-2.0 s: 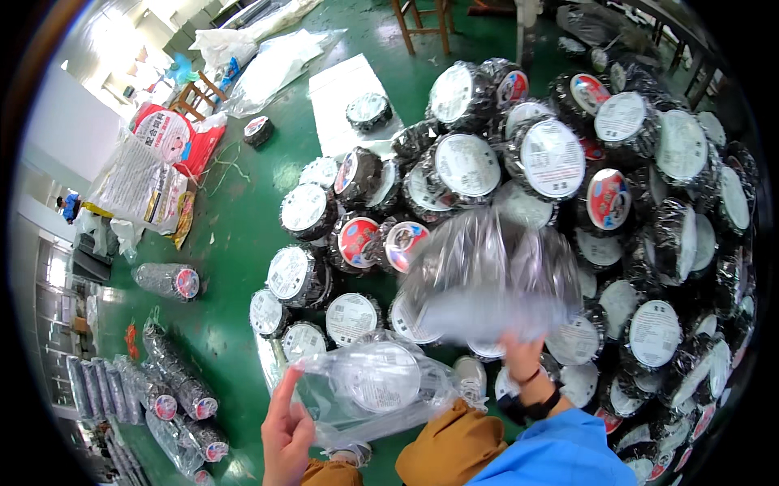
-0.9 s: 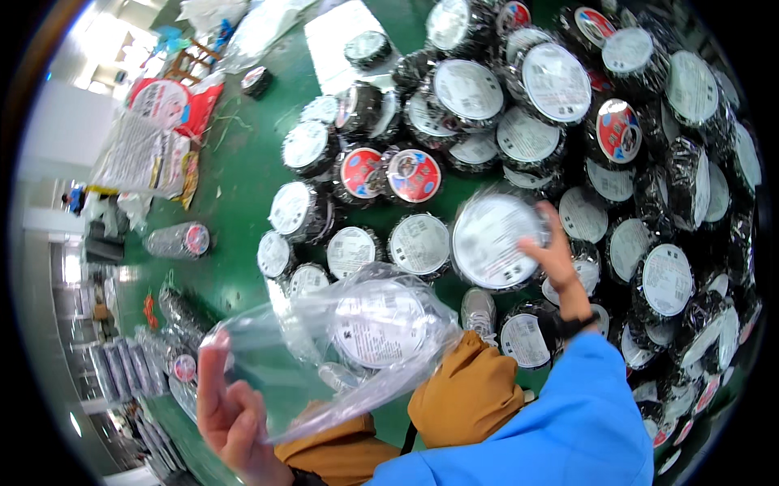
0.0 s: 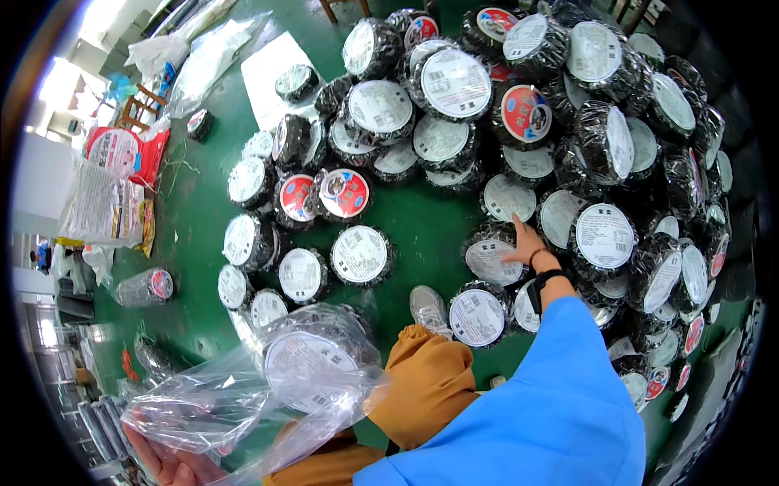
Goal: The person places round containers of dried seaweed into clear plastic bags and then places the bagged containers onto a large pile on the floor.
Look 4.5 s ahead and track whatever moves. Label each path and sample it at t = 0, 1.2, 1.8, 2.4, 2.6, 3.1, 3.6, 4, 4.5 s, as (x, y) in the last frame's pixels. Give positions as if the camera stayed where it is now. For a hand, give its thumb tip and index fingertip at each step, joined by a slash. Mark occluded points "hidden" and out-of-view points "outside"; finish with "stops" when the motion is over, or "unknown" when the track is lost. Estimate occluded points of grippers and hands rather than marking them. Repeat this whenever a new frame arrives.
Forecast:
clear plastic bag: (268, 389) (280, 436) outside outside outside hidden outside outside outside
round seaweed pack: (494, 256) (326, 416) hidden hidden hidden hidden hidden hidden hidden
round seaweed pack: (478, 315) (474, 317) outside (343, 469) (421, 451) hidden hidden hidden hidden
round seaweed pack: (657, 276) (657, 276) (657, 276) (630, 254) (637, 241) (689, 261) outside outside outside
round seaweed pack: (602, 238) (602, 238) (602, 238) (602, 238) (602, 238) (602, 238) (602, 238) (566, 224) (552, 480)
right hand: (504, 260)/(514, 212) (477, 312)/(495, 275) outside (633, 295)/(620, 292) (639, 274)/(625, 277) (673, 410)/(714, 337) outside (587, 235)/(599, 241) unknown

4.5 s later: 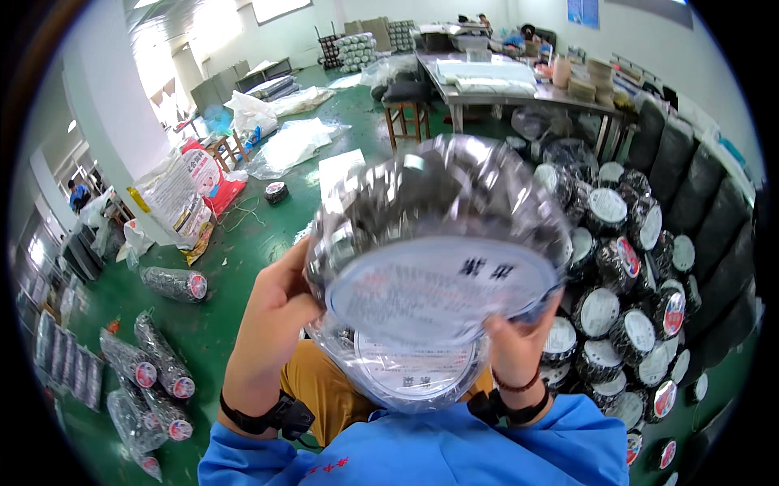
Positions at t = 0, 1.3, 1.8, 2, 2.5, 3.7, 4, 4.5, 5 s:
clear plastic bag: (402, 358) (326, 332) (320, 341) (313, 322) (379, 335) (305, 350) (314, 346) (301, 344) (333, 313)
round seaweed pack: (438, 249) (357, 327) (333, 354) (327, 342) (330, 345) hidden hidden hidden hidden
round seaweed pack: hidden hidden (614, 389) (614, 389) (605, 378) (263, 305) (269, 292) (275, 283) (313, 296)
left hand: (319, 304)/(334, 228) (249, 282)/(265, 275) (199, 276)/(188, 263) (186, 251)/(186, 225) (285, 326)/(284, 274) (244, 287)/(255, 284) (270, 352)/(270, 344) (302, 354)/(297, 341) (310, 344)/(306, 326)
right hand: (484, 322)/(540, 260) (449, 314)/(388, 246) (322, 393)/(295, 353) (324, 397)/(300, 350) (605, 359)/(607, 375) (338, 318)/(295, 299) (355, 314)/(303, 281) (321, 376)/(330, 355) (314, 297)/(296, 265)

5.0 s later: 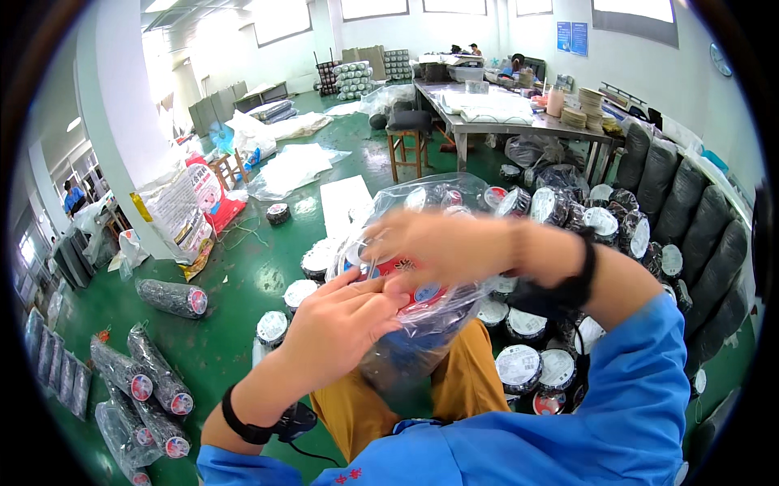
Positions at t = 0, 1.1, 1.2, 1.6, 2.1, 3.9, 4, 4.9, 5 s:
clear plastic bag: (414, 298) (423, 318) (432, 315) (438, 298) (412, 319) (398, 339) (397, 342) (380, 372) (396, 389)
round seaweed pack: (408, 277) (413, 328) (420, 322) (425, 308) (408, 318) (397, 336) (397, 340) (385, 387) (402, 426)
left hand: (394, 326)/(392, 309) (393, 284)/(407, 281) (372, 283)/(394, 285) (358, 282)/(387, 278) (324, 278)/(344, 291) (387, 299)/(392, 282) (386, 300)/(390, 283) (349, 366)/(355, 377) (345, 398)/(362, 416)
right hand: (394, 284)/(370, 258) (423, 346)/(392, 310) (437, 325)/(415, 294) (530, 300)/(518, 206) (465, 244)/(448, 258) (394, 322)/(397, 299) (392, 328)/(395, 304) (412, 337)/(416, 342) (424, 408)/(428, 411)

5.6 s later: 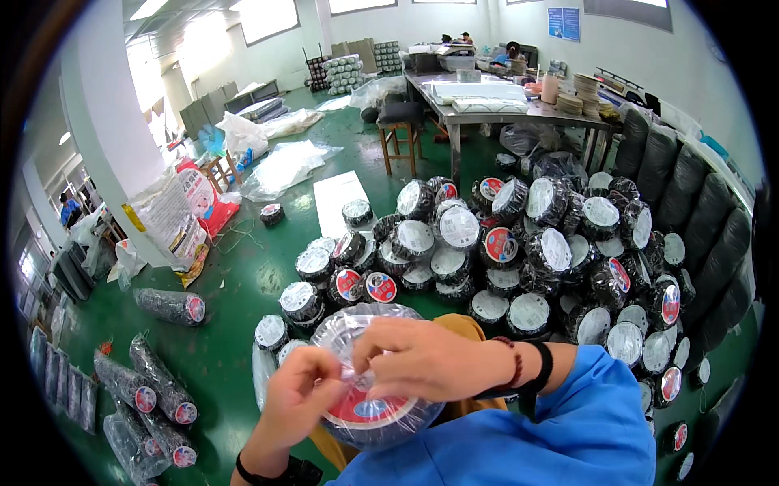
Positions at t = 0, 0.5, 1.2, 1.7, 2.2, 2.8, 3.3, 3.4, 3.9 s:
clear plastic bag: (375, 383) (380, 381) (376, 381) (386, 366) (394, 362) (202, 328) (181, 336) stops
round seaweed pack: (371, 399) (377, 393) (372, 389) (386, 373) (395, 367) (118, 352) (206, 341) stops
clear plastic bag: (263, 374) (263, 374) (263, 374) (263, 374) (263, 374) (263, 374) (263, 374) (238, 363) (243, 355)
left hand: (339, 387)/(337, 388) (361, 367)/(349, 359) (337, 345)/(345, 334) (346, 354)/(350, 348) (346, 368)/(330, 365) (88, 322)/(89, 329) (241, 396)/(236, 398) (275, 406)/(269, 412) (255, 367)/(254, 370)
right hand: (377, 396)/(386, 382) (378, 348)/(382, 341) (367, 368)/(335, 315) (370, 307)/(360, 290) (379, 327)/(382, 318) (389, 265)/(389, 264) (380, 333)/(384, 332) (392, 334)/(396, 333) (355, 357)/(355, 353)

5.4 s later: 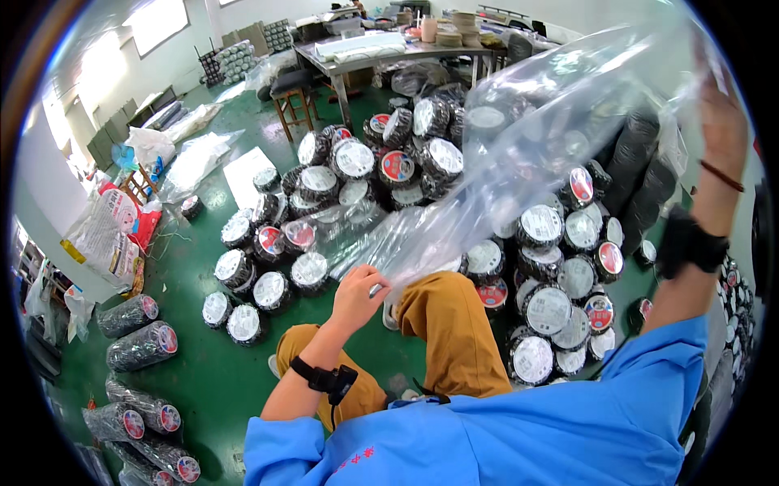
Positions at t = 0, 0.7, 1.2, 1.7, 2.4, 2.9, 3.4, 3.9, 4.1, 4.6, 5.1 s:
clear plastic bag: (536, 158) (481, 339) (462, 334) (464, 323) (447, 244) (424, 276) (360, 199) (372, 214) (406, 258) (448, 253) (448, 264)
clear plastic bag: (341, 231) (363, 284) stops
round seaweed pack: (548, 310) (548, 310) (548, 310) (548, 310) (548, 310) (548, 310) (548, 310) (548, 310) (541, 314) (517, 294) (463, 376)
left hand: (390, 290)/(390, 288) (410, 327)/(409, 339) (434, 334)/(439, 338) (452, 316)/(450, 320) (330, 229)/(337, 218) (336, 306)/(333, 292) (258, 266)/(252, 251) (347, 343)/(350, 336) (381, 347)/(380, 347) (436, 284)/(444, 293) (453, 368)/(444, 310)

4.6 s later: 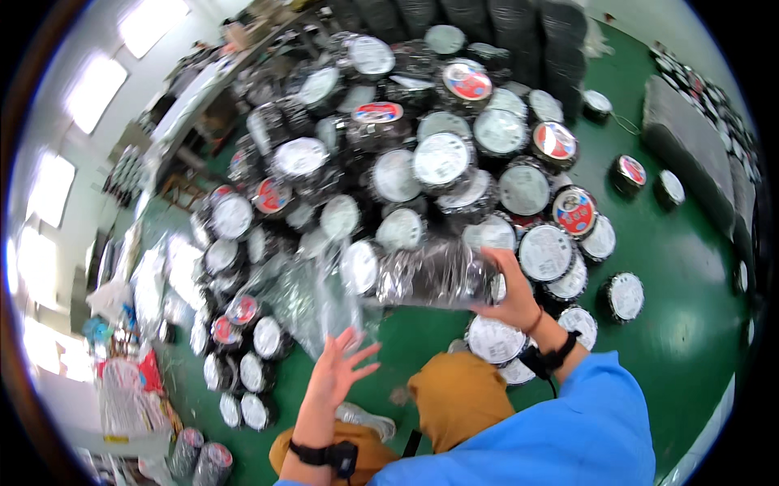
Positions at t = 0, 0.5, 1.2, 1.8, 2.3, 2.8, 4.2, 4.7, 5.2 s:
clear plastic bag: (323, 292) (280, 357) (295, 392) (317, 421) (334, 352) (392, 315) (448, 352) (451, 352) (426, 358)
round seaweed pack: (438, 277) (387, 439) (396, 447) (387, 400) (345, 233) (411, 300) (446, 341) (452, 342) (416, 342)
left hand: (323, 338)/(350, 330) (351, 453)/(321, 388) (366, 472)/(336, 414) (355, 476)/(336, 458) outside (387, 380)/(383, 372) (433, 373)/(431, 364) (440, 387)/(444, 375) (421, 394)/(421, 381)
right hand: (478, 305)/(487, 257) (419, 458)/(394, 372) (413, 469)/(376, 390) (384, 386)/(384, 393) (374, 274)/(408, 200) (425, 366)/(439, 326) (440, 352)/(461, 330) (440, 341)/(466, 312) (414, 379)/(405, 337)

